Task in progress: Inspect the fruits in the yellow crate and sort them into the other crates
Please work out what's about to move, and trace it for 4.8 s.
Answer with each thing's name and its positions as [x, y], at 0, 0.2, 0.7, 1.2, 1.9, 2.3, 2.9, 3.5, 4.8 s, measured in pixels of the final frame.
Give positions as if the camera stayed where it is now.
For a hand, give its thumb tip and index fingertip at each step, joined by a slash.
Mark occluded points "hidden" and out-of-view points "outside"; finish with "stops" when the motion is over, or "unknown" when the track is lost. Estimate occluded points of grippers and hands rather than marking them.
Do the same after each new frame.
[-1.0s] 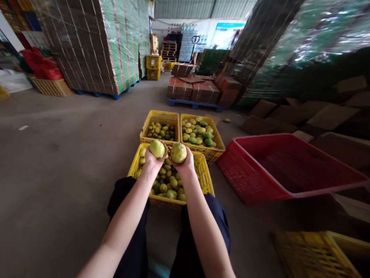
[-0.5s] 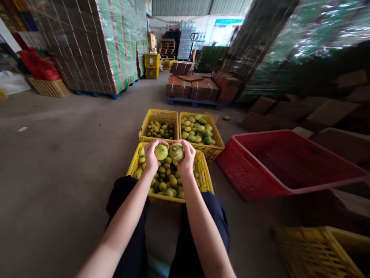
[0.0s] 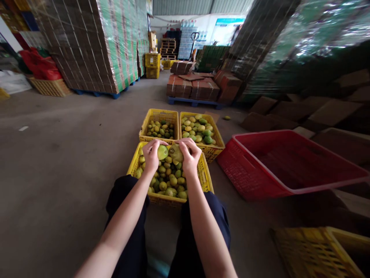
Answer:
small yellow-green lemon: [162, 152] [158, 149] [166, 160] [149, 205] hidden hidden hidden hidden hidden
large olive-green lemon: [176, 153] [174, 151] [192, 153] [221, 166] [198, 190] [206, 142] hidden hidden hidden
left hand: [158, 140]/[165, 146] [153, 139]/[157, 141] [166, 150]/[167, 154] [156, 174]/[156, 182] [154, 190]/[151, 190] [154, 181]/[155, 185] [151, 194]/[150, 194] [148, 193]/[146, 190] [144, 163]/[141, 161]
right hand: [179, 141]/[179, 147] [182, 139]/[177, 144] [198, 146]/[193, 146] [226, 158]/[221, 158] [196, 179]/[196, 182] [202, 136]/[206, 138] [191, 153]/[190, 154] [171, 181]/[172, 179] [156, 160]/[157, 159]

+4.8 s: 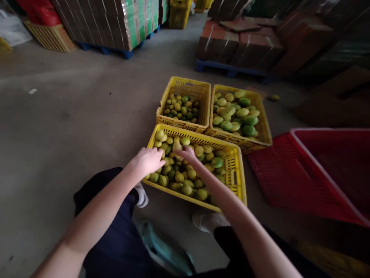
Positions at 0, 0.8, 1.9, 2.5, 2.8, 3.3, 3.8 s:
large yellow lemon: [177, 147] [233, 188] [257, 177] [253, 167] [262, 168] [260, 185] [233, 165]
small yellow lemon: hidden hidden [208, 151] [254, 150] [230, 165] [229, 170] [211, 154]
left hand: [165, 160]/[160, 155] [161, 163]/[159, 159] [225, 167]/[204, 141] [260, 147]/[252, 138] [233, 134]/[238, 151] [222, 141]/[226, 159] [205, 133]/[221, 139]
right hand: [177, 150]/[178, 149] [233, 179]/[228, 178] [291, 165]/[262, 164] [288, 159]/[265, 158] [291, 157]/[270, 160] [288, 172]/[258, 177] [255, 151]/[233, 151]

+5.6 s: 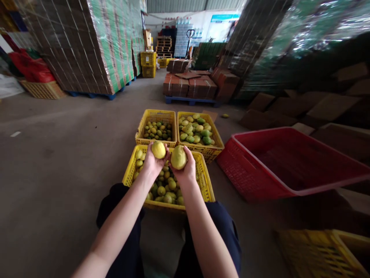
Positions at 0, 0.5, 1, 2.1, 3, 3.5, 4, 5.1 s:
large yellow lemon: [179, 157] [179, 158] [178, 158] [182, 160] [175, 155] [171, 152] [163, 154] [160, 153]
small yellow lemon: [158, 149] [161, 149] [159, 153] [162, 156] [165, 158] [162, 165] [187, 158] [178, 161]
left hand: [153, 141]/[159, 142] [161, 138]/[162, 143] [155, 146]/[158, 143] [158, 147]/[159, 146] [162, 148]/[168, 142] [159, 149]/[165, 149] [156, 146]/[161, 143] [153, 142]/[157, 144]
right hand: [182, 146]/[179, 149] [178, 147]/[177, 149] [180, 148]/[179, 149] [187, 149]/[185, 152] [171, 150]/[166, 146] [153, 163]/[158, 155] [193, 148]/[188, 151] [179, 151]/[179, 153]

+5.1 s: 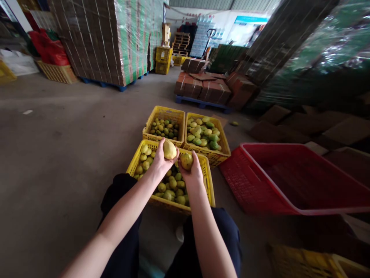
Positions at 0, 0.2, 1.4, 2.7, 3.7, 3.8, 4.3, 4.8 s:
large yellow lemon: [169, 150] [170, 149] [174, 157] [176, 167] [174, 147] [174, 147] [178, 152] [165, 158]
small yellow lemon: [186, 161] [186, 158] [197, 168] [199, 171] [194, 159] [194, 159] [182, 153] [171, 146]
left hand: [164, 138]/[167, 141] [164, 136]/[169, 140] [180, 142]/[181, 153] [186, 154]/[184, 162] [170, 141]/[180, 144] [170, 141]/[179, 143] [177, 140]/[183, 141] [168, 142]/[173, 140]
right hand: [188, 151]/[188, 153] [186, 149]/[185, 152] [199, 151]/[199, 159] [197, 153]/[199, 162] [198, 151]/[193, 152] [198, 150]/[193, 153] [176, 151]/[184, 142] [159, 163]/[165, 146]

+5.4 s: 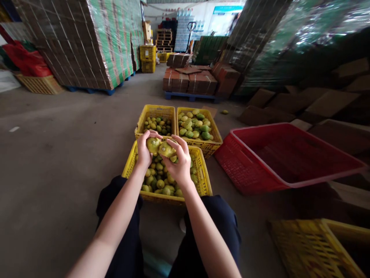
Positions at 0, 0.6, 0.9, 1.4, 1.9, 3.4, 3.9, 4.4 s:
large yellow lemon: [167, 149] [172, 149] [178, 150] [181, 152] [216, 159] hidden hidden hidden
small yellow lemon: [153, 144] [157, 143] [161, 144] [163, 147] [156, 230] hidden hidden hidden
left hand: [147, 130]/[155, 138] [151, 134]/[158, 130] [156, 139]/[162, 134] [160, 140]/[168, 140] [165, 238]/[167, 235] [147, 185]/[150, 179] [147, 185]/[149, 180] [149, 183]/[150, 181]
right hand: [163, 154]/[165, 142] [174, 142]/[176, 137] [181, 141]/[175, 143] [189, 144]/[181, 145] [220, 153]/[212, 149] unknown

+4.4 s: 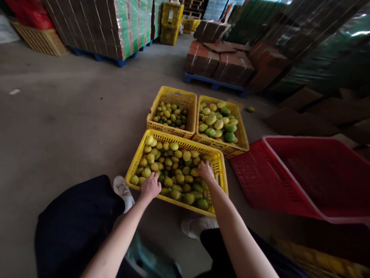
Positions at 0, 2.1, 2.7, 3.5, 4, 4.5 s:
large oblong green lemon: hidden [271, 175] [256, 177] [239, 163] [239, 174] [220, 160]
bumpy light green lemon: hidden hidden hidden [209, 162] [208, 162] [190, 148]
right hand: [196, 169]/[199, 164] [288, 171]/[267, 168] [266, 170]/[244, 165] [255, 167]/[244, 147] [264, 164]/[237, 159] [233, 149]/[217, 151]

